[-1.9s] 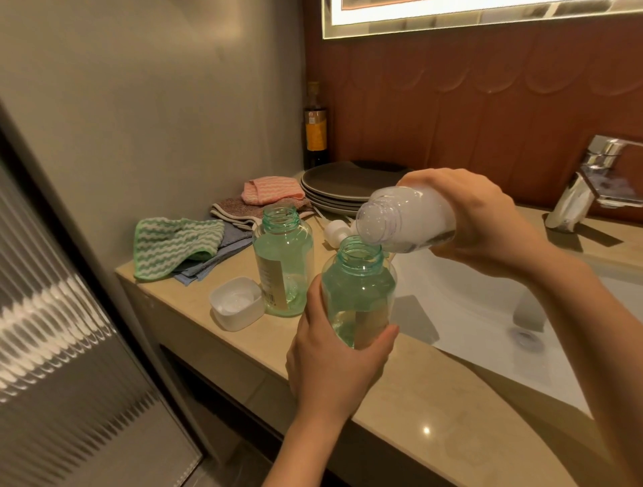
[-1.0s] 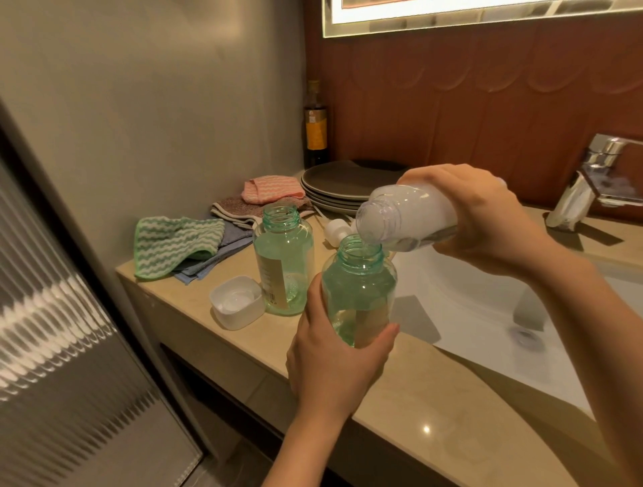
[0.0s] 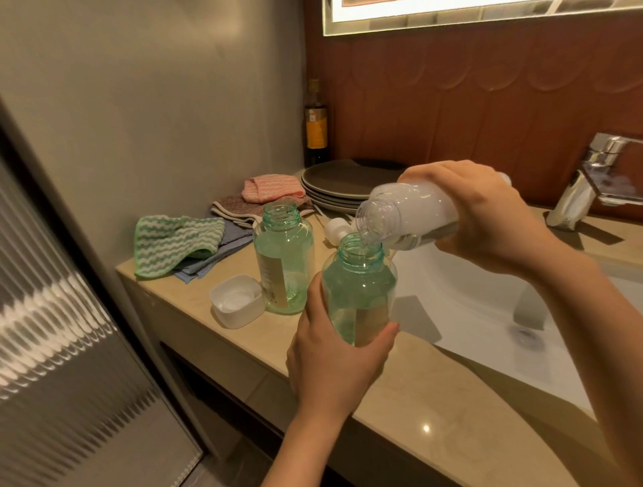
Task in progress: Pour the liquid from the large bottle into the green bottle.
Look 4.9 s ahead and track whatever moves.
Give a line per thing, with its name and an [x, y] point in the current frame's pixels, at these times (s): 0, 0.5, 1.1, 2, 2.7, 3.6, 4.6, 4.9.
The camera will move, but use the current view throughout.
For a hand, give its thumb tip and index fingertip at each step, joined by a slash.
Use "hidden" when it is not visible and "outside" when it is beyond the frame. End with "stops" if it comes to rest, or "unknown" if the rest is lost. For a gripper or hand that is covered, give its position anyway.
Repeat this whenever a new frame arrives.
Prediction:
left hand: [407, 328]/[324, 264] [402, 326]/[323, 263] [403, 327]/[324, 264] [403, 327]/[324, 265] [402, 327]/[321, 264] [404, 328]/[325, 264] [395, 348]/[326, 263] [395, 348]/[326, 264]

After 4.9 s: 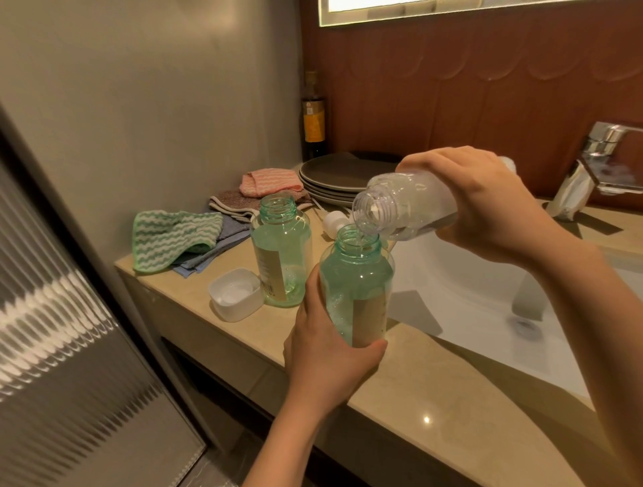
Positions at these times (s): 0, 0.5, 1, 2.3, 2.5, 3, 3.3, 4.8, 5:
left hand: [393, 339]/[323, 256] [391, 341]/[326, 259] [393, 340]/[324, 258] [392, 341]/[324, 258] [393, 341]/[325, 258] [392, 342]/[324, 257] [392, 340]/[323, 257] [387, 347]/[331, 261] [382, 353]/[331, 258]

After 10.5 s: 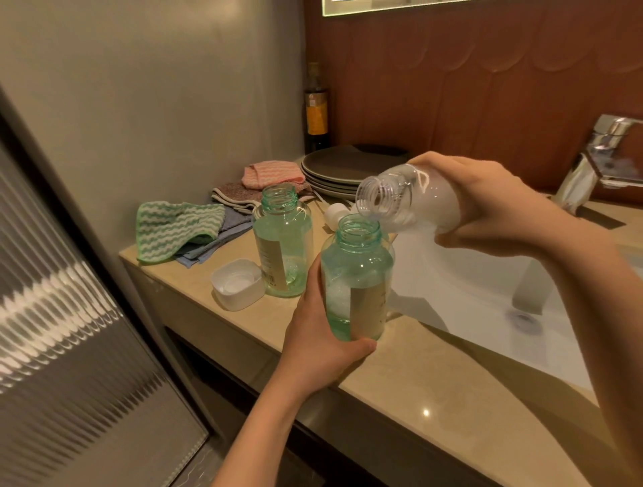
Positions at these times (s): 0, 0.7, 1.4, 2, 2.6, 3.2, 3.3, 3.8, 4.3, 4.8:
large clear plastic bottle: [427, 201] [423, 220] [372, 218] [367, 222] [378, 215] [389, 207] [396, 203] [426, 188] [430, 194] [433, 191]
green bottle with label: [357, 280] [344, 283] [176, 207] [228, 214] [236, 223] stops
green bottle with label: [282, 242] [282, 242] [282, 242] [282, 242] [282, 242] [305, 247] [315, 251] [354, 274] [360, 273] [360, 273]
left hand: [379, 341]/[333, 250] [383, 328]/[332, 255] [220, 225]/[158, 180] [257, 235]/[217, 198] [246, 248]/[197, 201] [337, 247]/[286, 194] [346, 255]/[301, 199] [385, 307]/[336, 235] [396, 318]/[347, 246] [396, 319]/[347, 244]
right hand: [432, 241]/[399, 170] [412, 263]/[404, 187] [337, 246]/[362, 170] [334, 253]/[357, 173] [344, 248]/[366, 166] [362, 244]/[380, 166] [372, 241]/[387, 166] [420, 232]/[409, 160] [424, 230]/[404, 166] [429, 214]/[406, 163]

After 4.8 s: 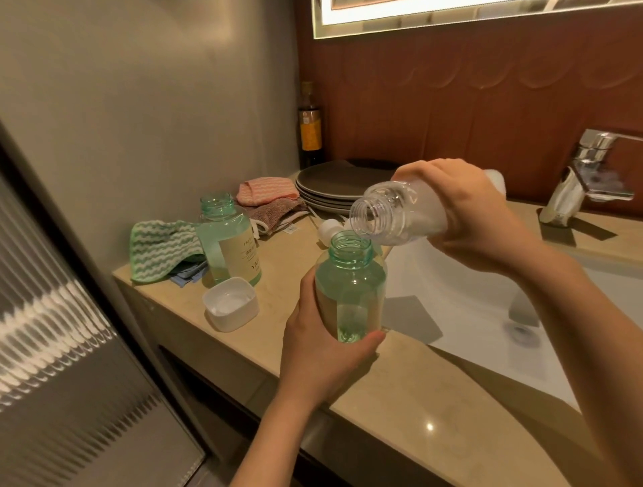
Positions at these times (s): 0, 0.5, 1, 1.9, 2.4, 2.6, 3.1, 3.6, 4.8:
large clear plastic bottle: [422, 208] [426, 204] [432, 202] [437, 200] [438, 200] [438, 200] stops
right hand: [418, 230]/[394, 182] [429, 227]/[395, 176] [432, 223]/[395, 170] [438, 220]/[396, 169] [441, 219]/[397, 168] stops

